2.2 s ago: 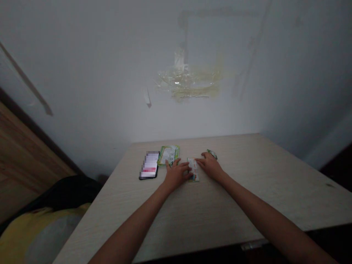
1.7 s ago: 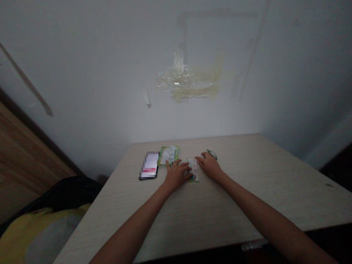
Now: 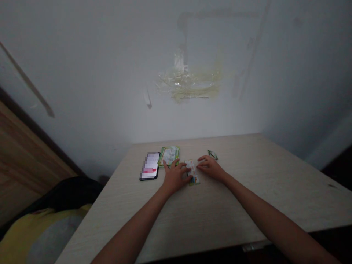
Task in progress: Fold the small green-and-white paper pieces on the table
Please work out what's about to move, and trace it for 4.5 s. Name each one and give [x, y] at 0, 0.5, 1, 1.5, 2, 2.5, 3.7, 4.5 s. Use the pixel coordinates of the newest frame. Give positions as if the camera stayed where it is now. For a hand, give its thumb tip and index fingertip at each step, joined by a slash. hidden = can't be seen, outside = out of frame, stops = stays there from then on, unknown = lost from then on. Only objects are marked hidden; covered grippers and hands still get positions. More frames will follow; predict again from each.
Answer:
right hand: [199, 167]/[197, 168] [198, 171]/[198, 172] [196, 166]/[195, 166] [196, 164]/[194, 162] [196, 164]/[193, 160] [197, 168]/[196, 168] [199, 177]/[198, 176] [201, 185]/[200, 182]

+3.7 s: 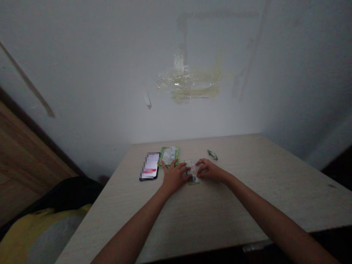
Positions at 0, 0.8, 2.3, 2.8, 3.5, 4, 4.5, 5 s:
right hand: [198, 177]/[198, 176] [201, 185]/[200, 182] [198, 170]/[195, 169] [197, 166]/[194, 166] [197, 164]/[194, 163] [197, 164]/[193, 160] [196, 164]/[193, 159] [197, 165]/[194, 164]

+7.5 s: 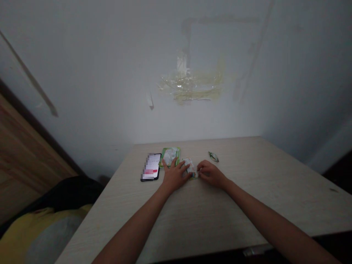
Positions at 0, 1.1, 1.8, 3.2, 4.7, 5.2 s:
right hand: [200, 175]/[199, 177] [198, 172]/[195, 171] [198, 171]/[193, 163] [202, 171]/[198, 166] [200, 168]/[200, 156] [199, 171]/[196, 162]

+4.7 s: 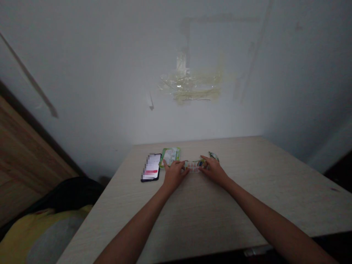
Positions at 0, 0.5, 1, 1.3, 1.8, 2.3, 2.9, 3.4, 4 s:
left hand: [188, 169]/[187, 164] [189, 171]/[190, 166] [190, 172]/[191, 169] stops
right hand: [200, 168]/[200, 156] [199, 171]/[196, 162] [199, 174]/[195, 169] [199, 174]/[195, 170] [197, 174]/[196, 173] [200, 172]/[197, 171] [196, 168]/[198, 168] stops

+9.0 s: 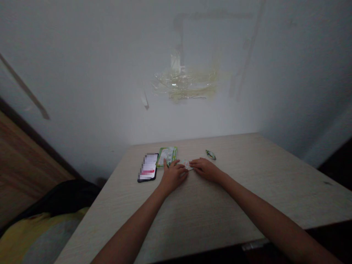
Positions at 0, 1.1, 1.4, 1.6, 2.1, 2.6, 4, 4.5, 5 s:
left hand: [187, 174]/[189, 172] [189, 173]/[191, 173] [188, 176]/[191, 172] [190, 175]/[191, 173] [189, 176]/[192, 172] [191, 176]/[193, 172] [193, 179]/[193, 171] [195, 180]/[195, 171] [196, 179]/[197, 170]

